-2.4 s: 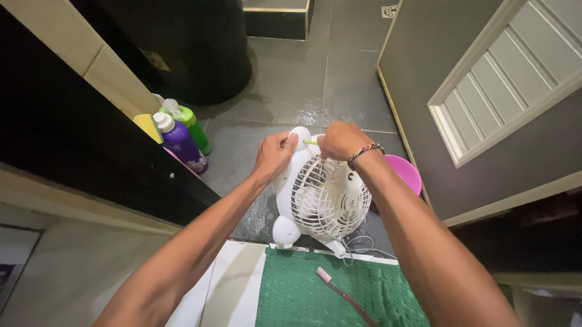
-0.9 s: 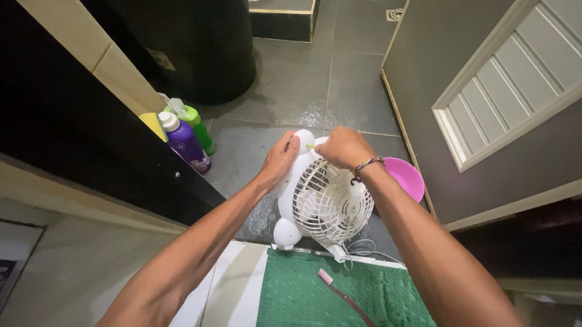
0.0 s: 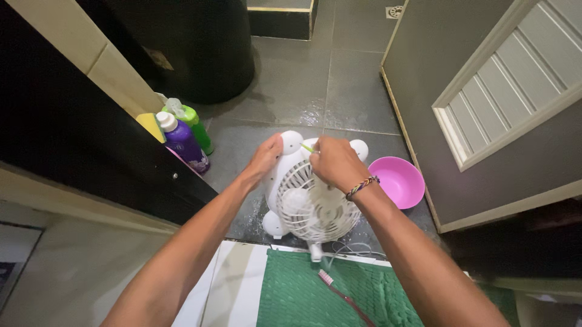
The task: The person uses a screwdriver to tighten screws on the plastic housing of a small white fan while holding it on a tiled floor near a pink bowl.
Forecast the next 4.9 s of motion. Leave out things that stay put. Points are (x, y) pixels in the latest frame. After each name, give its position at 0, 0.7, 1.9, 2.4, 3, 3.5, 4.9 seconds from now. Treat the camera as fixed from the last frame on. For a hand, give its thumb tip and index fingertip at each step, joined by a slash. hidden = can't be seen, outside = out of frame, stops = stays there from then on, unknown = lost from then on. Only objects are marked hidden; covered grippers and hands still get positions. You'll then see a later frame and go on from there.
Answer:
green screwdriver: (312, 151) (303, 155) (307, 145) (312, 145) (313, 143) (313, 142) (376, 148)
left hand: (281, 141)/(291, 142) (276, 135)/(279, 139) (288, 134)/(289, 135) (290, 135)/(290, 136) (292, 135)/(294, 136) (295, 135)/(297, 138) (274, 143)/(277, 149)
right hand: (314, 156)/(319, 153) (309, 158)/(315, 163) (309, 148)/(315, 148) (314, 153)/(316, 141) (320, 149)/(325, 147) (323, 145)/(326, 140) (366, 157)/(373, 156)

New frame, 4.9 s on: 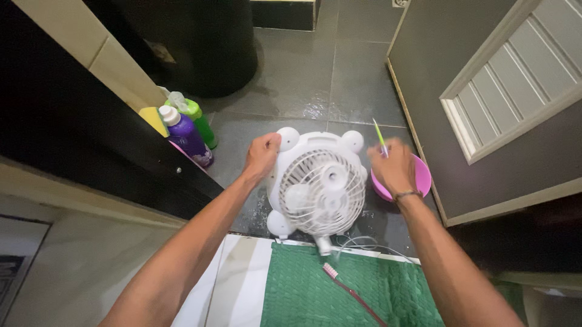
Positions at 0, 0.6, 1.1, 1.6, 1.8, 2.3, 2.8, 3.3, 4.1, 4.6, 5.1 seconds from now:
small white panda fan: (316, 185) (312, 191) (306, 194) (315, 186) (311, 191) (302, 187) (299, 187) (300, 188) (303, 185) (307, 181) (312, 183)
green screwdriver: (382, 144) (368, 154) (367, 152) (372, 149) (359, 147) (332, 156) (322, 152) (319, 151) (320, 146) (321, 141) (333, 144)
left hand: (278, 138)/(281, 145) (270, 140)/(277, 145) (350, 177)/(335, 152) (301, 140)/(298, 136) (293, 149)/(290, 148) (279, 143)/(275, 147) (280, 144)/(276, 149) (280, 145)/(276, 149) (287, 145)/(282, 144) (289, 141)/(284, 141) (293, 142)/(289, 139)
right hand: (371, 152)/(378, 152) (354, 166)/(355, 154) (345, 163)/(350, 149) (364, 159)/(359, 155) (351, 156)/(351, 149) (341, 160)/(341, 166) (329, 152)/(333, 160) (328, 150)/(333, 160) (326, 144)/(333, 152) (331, 149)/(339, 151) (334, 142)/(335, 156)

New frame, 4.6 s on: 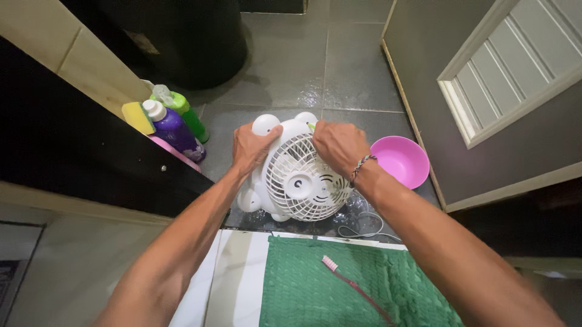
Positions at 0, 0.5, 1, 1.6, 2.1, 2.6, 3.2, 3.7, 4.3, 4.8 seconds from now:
green screwdriver: (313, 128) (325, 131) (320, 128) (319, 127) (321, 133) (315, 131) (325, 132) (320, 129) (336, 133) (326, 129)
left hand: (279, 130)/(275, 130) (284, 130)/(280, 127) (282, 130)/(280, 128) (281, 131)/(277, 128) (284, 132)/(286, 124) (290, 131)/(286, 124) (293, 129)/(289, 124) (295, 128)/(292, 123) stops
right hand: (323, 136)/(332, 137) (326, 128)/(328, 143) (322, 126)/(333, 137) (325, 131)/(338, 137) (322, 133)/(338, 149) (323, 134)/(337, 143) (335, 129)/(341, 143) (332, 140)/(336, 137) (343, 136)/(341, 148) (338, 140)/(342, 138)

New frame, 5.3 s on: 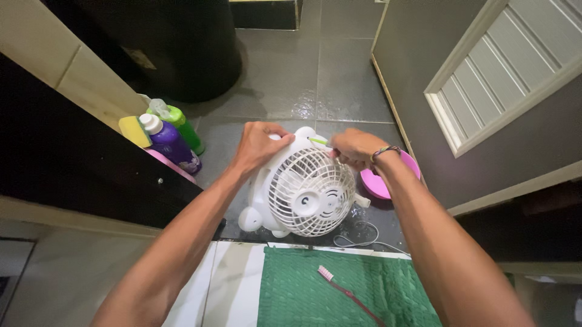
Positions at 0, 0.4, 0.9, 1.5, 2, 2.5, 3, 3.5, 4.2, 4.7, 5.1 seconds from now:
green screwdriver: (327, 144) (313, 140) (324, 143) (315, 144) (319, 143) (323, 143) (328, 150) (321, 147) (321, 142) (322, 145) (325, 148)
right hand: (332, 147)/(335, 157) (325, 146)/(329, 145) (335, 146)/(335, 158) (325, 152)/(331, 153) (321, 147)/(322, 160) (329, 150)/(340, 151) (327, 147)/(328, 163) (324, 150)/(334, 147) (326, 142)/(342, 151) (320, 153)/(335, 150) (330, 150)/(335, 164)

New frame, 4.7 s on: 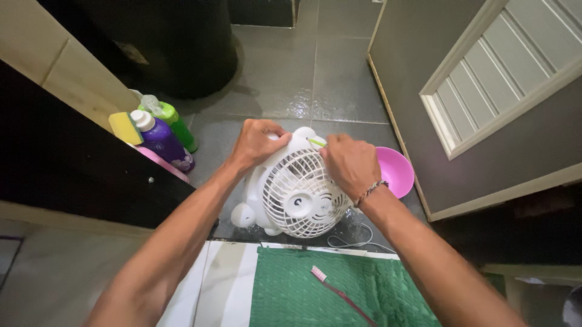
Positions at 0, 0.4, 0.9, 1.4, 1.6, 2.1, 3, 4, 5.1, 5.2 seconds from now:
right hand: (320, 152)/(335, 150) (330, 150)/(334, 163) (321, 157)/(322, 151) (328, 145)/(341, 156) (325, 153)/(329, 154) (320, 151)/(334, 154) (320, 157)/(323, 152) (324, 147)/(339, 155) (334, 154)/(338, 153) (339, 155)/(339, 151)

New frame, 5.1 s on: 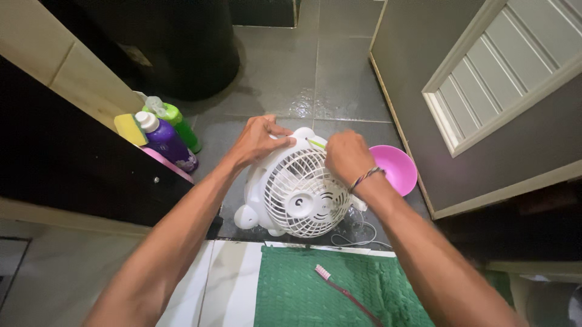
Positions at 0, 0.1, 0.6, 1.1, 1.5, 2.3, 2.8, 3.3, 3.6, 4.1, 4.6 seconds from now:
small white panda fan: (299, 183) (298, 184) (297, 185) (298, 184) (297, 184) (304, 184) (287, 167) (298, 176) (297, 169) (290, 144) (288, 156)
green screwdriver: (323, 146) (323, 145) (317, 144) (325, 144) (326, 143) (355, 132) (331, 137) (357, 155) (347, 150) (365, 142) (352, 170)
left hand: (292, 144)/(290, 132) (292, 145)/(290, 132) (294, 145)/(291, 131) (293, 144)/(290, 132) (292, 146)/(290, 133) (299, 143)/(293, 131) (305, 132)/(304, 123) (350, 150)/(347, 126) (321, 160)/(324, 124) (327, 167)/(343, 139) (314, 187)/(334, 159)
right hand: (332, 153)/(336, 152) (338, 154)/(337, 150) (331, 155)/(333, 152) (339, 152)/(339, 143) (339, 148)/(337, 139) (346, 144)/(352, 145) (318, 139)/(310, 128) (347, 150)/(337, 137) (338, 148)/(330, 136) (349, 150)/(339, 132) (343, 165)/(335, 150)

